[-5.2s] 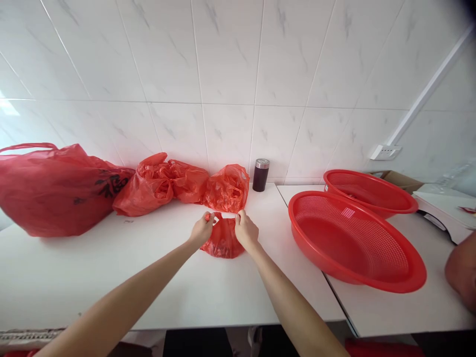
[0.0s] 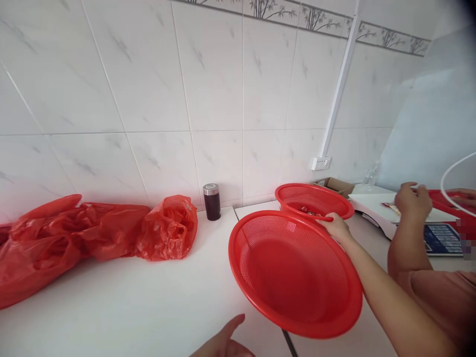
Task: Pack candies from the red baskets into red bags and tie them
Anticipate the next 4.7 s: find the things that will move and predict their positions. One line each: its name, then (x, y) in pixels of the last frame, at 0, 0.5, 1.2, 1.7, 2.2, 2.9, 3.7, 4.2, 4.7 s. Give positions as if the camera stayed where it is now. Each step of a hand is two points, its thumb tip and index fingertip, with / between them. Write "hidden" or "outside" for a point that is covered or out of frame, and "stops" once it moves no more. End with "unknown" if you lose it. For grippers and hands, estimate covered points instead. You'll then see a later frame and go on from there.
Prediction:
red plastic bag: hidden hidden hidden hidden (141, 306) (175, 308) outside outside hidden
red plastic basket: hidden (302, 182) (273, 301) (259, 269) stops
crumpled red bag of spare bags: (168, 229) (168, 229) (168, 229) (166, 233) (153, 267) (165, 232) (169, 234) stops
left hand: outside/(248, 313) (265, 278)/(247, 253) (171, 277)/(170, 261) (162, 273)/(164, 257) (116, 341)/(122, 312) (157, 268)/(159, 253) outside outside outside

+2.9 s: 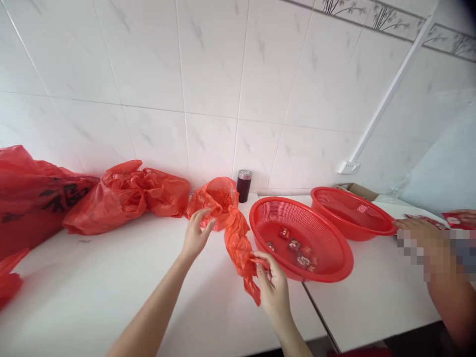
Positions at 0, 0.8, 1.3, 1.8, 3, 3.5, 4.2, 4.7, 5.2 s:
red plastic bag: (241, 250) (188, 300) (216, 323) hidden (226, 329) (210, 297) (226, 304) (229, 318) (234, 323)
left hand: (215, 224)/(213, 214) (160, 283)/(157, 275) (171, 281)/(181, 266) (163, 287)/(157, 297) (212, 303)/(214, 295) (178, 287)/(178, 285) (169, 312)/(194, 295) (188, 322)/(200, 294) (192, 320)/(200, 288)
right hand: (258, 260)/(251, 255) (270, 273)/(269, 259) (280, 277)/(264, 291) unknown

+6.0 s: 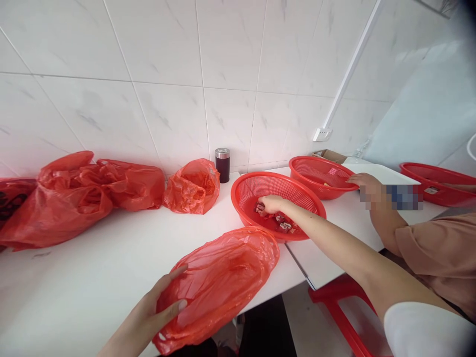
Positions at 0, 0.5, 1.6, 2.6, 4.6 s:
pair of wrapped candies: (262, 208) (219, 259) (206, 280) stops
handful of wrapped candies: (283, 222) (283, 222) (265, 200) (231, 270) (231, 270)
red wrapped candy: (292, 230) (292, 230) (292, 230) (292, 230) (266, 227)
left hand: (183, 296)/(187, 267) (195, 289)/(194, 256) (172, 294)/(167, 272) (173, 290)/(173, 268) (167, 308)/(163, 288)
right hand: (263, 217)/(262, 209) (218, 265)/(221, 249) (257, 206)/(257, 201) (248, 221)/(246, 216) (270, 238)/(259, 236)

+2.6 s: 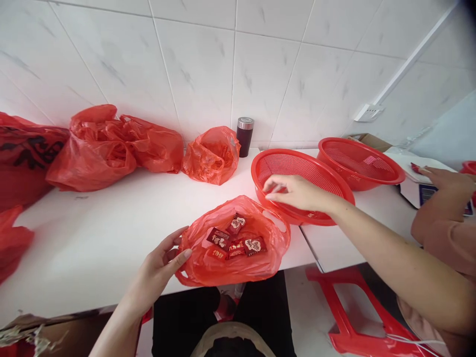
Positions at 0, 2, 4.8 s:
red plastic bag: (234, 244) (235, 245) (218, 241)
red wrapped candy: (311, 214) (286, 206) hidden
left hand: (191, 246)/(190, 227) (184, 259)/(181, 242) unknown
right hand: (269, 196)/(266, 191) (285, 217)/(274, 213) (295, 198)/(298, 202)

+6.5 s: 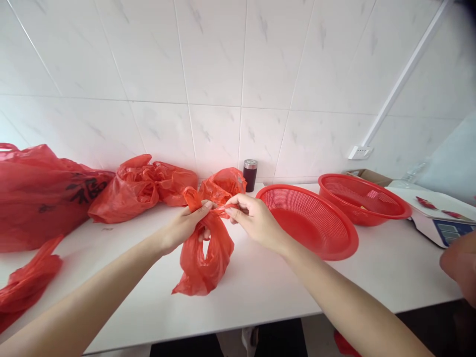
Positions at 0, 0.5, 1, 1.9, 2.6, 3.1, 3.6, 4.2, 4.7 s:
red plastic bag: (205, 256) (210, 257) (204, 264) (207, 251) (211, 247) (211, 248) (210, 250) (215, 252) (219, 259)
left hand: (214, 202)/(218, 219) (209, 239)/(215, 240) (206, 250)/(221, 229) (197, 235)/(199, 234) (196, 240)/(199, 237) (195, 239)/(200, 235) (204, 231)/(203, 227) (204, 240)/(207, 235) (196, 254)/(200, 250)
right hand: (227, 211)/(226, 218) (220, 212)/(210, 211) (219, 230)/(224, 238) (223, 231)/(229, 233) (231, 233)/(230, 233) (232, 234)/(230, 234) (219, 236)/(230, 233) (231, 227)/(237, 235) (246, 221)/(247, 230)

